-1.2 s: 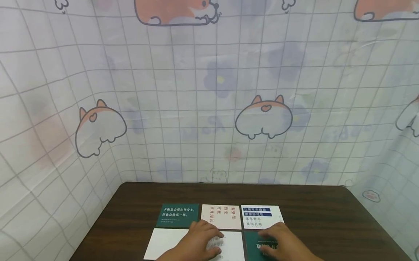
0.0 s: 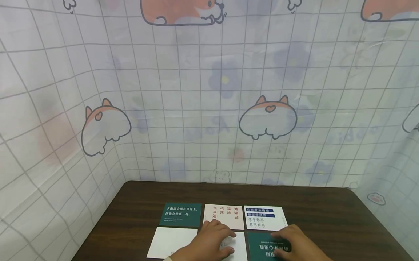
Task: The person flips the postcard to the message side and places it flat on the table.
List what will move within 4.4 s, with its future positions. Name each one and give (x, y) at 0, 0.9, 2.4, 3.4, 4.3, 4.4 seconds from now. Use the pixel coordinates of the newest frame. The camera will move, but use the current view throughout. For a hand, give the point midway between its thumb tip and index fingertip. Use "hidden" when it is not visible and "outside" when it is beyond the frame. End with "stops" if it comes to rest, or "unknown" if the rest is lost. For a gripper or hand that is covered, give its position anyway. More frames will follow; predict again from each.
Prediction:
left hand: (234, 240) (240, 241) (250, 240) stops
right hand: (269, 241) (276, 242) (286, 239) stops

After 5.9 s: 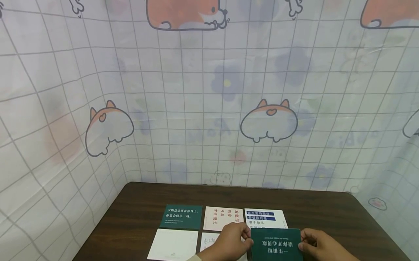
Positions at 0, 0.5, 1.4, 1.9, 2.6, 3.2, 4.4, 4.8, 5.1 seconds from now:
left hand: (250, 235) (250, 233) (250, 235) (250, 237) (252, 242) (253, 249) (253, 250) (248, 243) (241, 238)
right hand: (296, 241) (297, 240) (296, 238) (297, 240) (294, 243) (292, 250) (292, 250) (285, 245) (279, 241)

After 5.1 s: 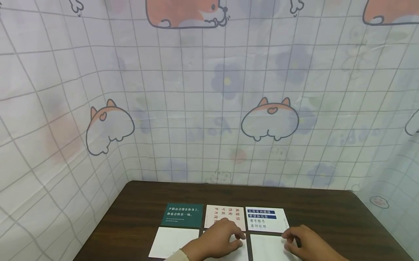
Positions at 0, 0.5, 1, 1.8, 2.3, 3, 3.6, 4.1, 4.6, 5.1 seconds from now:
left hand: (242, 236) (230, 231) (221, 226) (208, 220) (200, 218) (191, 213) (184, 212) (181, 211) (177, 211) (172, 209)
right hand: (280, 239) (272, 231) (266, 228) (257, 221) (250, 218) (242, 214) (234, 211) (230, 211) (226, 212) (222, 211)

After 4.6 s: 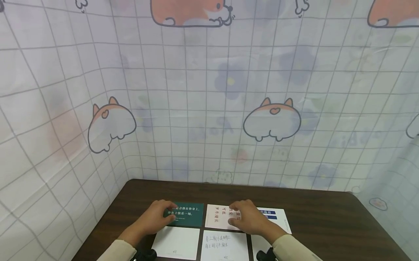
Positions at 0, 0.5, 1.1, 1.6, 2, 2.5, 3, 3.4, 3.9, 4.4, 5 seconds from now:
left hand: (178, 210) (173, 208) (170, 206) stops
right hand: (227, 211) (222, 211) (216, 210) (211, 208) (207, 207) (203, 208) stops

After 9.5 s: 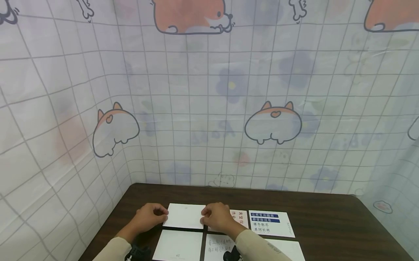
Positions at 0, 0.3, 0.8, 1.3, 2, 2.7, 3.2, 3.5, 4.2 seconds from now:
left hand: (169, 212) (169, 214) (170, 214) (170, 215) (171, 211) (183, 211) (189, 211) (193, 212) (199, 213)
right hand: (201, 214) (201, 216) (201, 216) (201, 217) (203, 211) (211, 212) (219, 214) (222, 213) (232, 215)

